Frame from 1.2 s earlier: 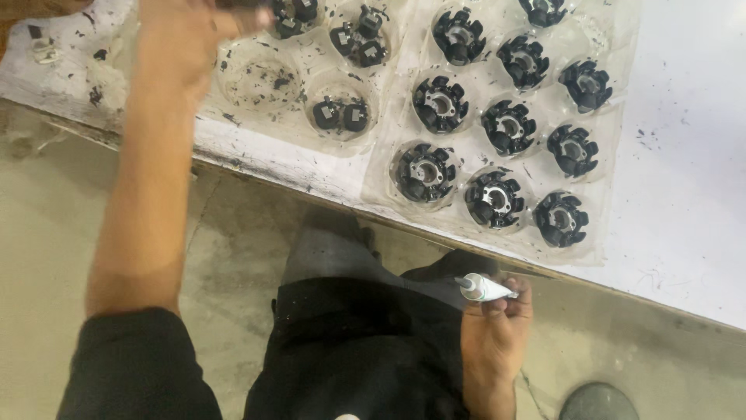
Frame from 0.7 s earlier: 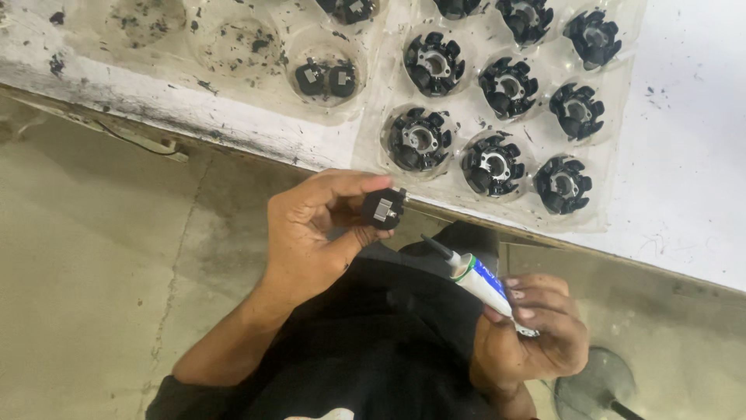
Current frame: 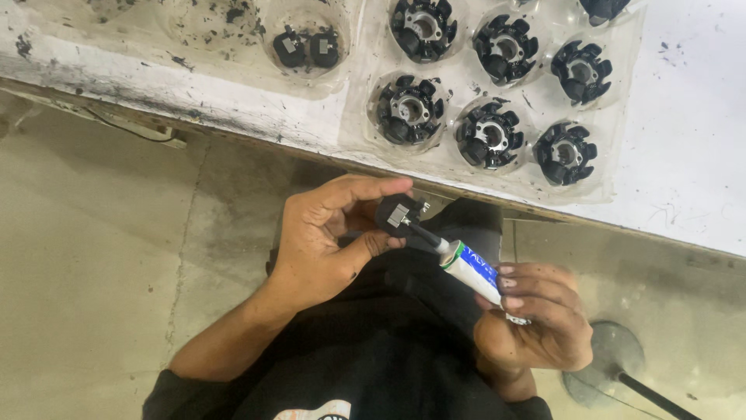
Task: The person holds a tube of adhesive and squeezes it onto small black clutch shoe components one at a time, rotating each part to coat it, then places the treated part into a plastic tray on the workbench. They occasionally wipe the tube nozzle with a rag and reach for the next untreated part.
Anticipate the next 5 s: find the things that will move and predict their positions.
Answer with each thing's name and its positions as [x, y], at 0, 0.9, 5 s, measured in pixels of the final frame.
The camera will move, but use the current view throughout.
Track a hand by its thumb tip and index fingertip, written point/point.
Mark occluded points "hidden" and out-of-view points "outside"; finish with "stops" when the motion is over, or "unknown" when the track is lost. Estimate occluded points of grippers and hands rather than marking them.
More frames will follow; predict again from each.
white and blue adhesive tube: [471, 271] [475, 268] [448, 230]
left hand: [397, 237]/[404, 184] [409, 238]/[413, 185] outside
right hand: [476, 286]/[518, 300] [490, 276]/[520, 298] [463, 245]/[493, 256]

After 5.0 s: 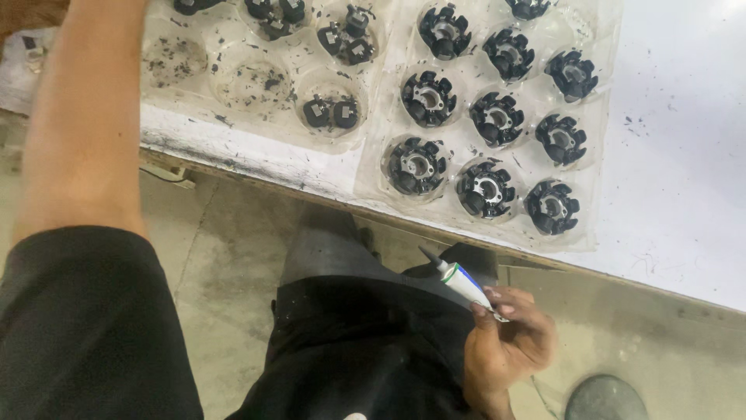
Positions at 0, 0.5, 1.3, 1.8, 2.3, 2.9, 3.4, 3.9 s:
white and blue adhesive tube: [465, 286] [450, 269] [498, 335] [502, 336] [497, 330] [552, 315] [504, 321] [495, 317]
small black clutch shoe with metal insert: hidden [281, 58] [447, 282] [452, 285] [443, 275] [452, 279] [454, 287] [448, 284]
left hand: [267, 29]/outside [286, 71]/[285, 37] [448, 298]/[455, 259] [454, 304]/[462, 262] [445, 297]/[452, 252] [450, 295]/[457, 260] [447, 299]/[458, 272] [440, 295]/[451, 269]
right hand: [479, 300]/[505, 311] [465, 285]/[491, 277] [511, 343]/[550, 370] [516, 345]/[552, 369] [509, 334]/[547, 361] [566, 337]/[581, 331] [511, 325]/[542, 345] [506, 320]/[534, 342]

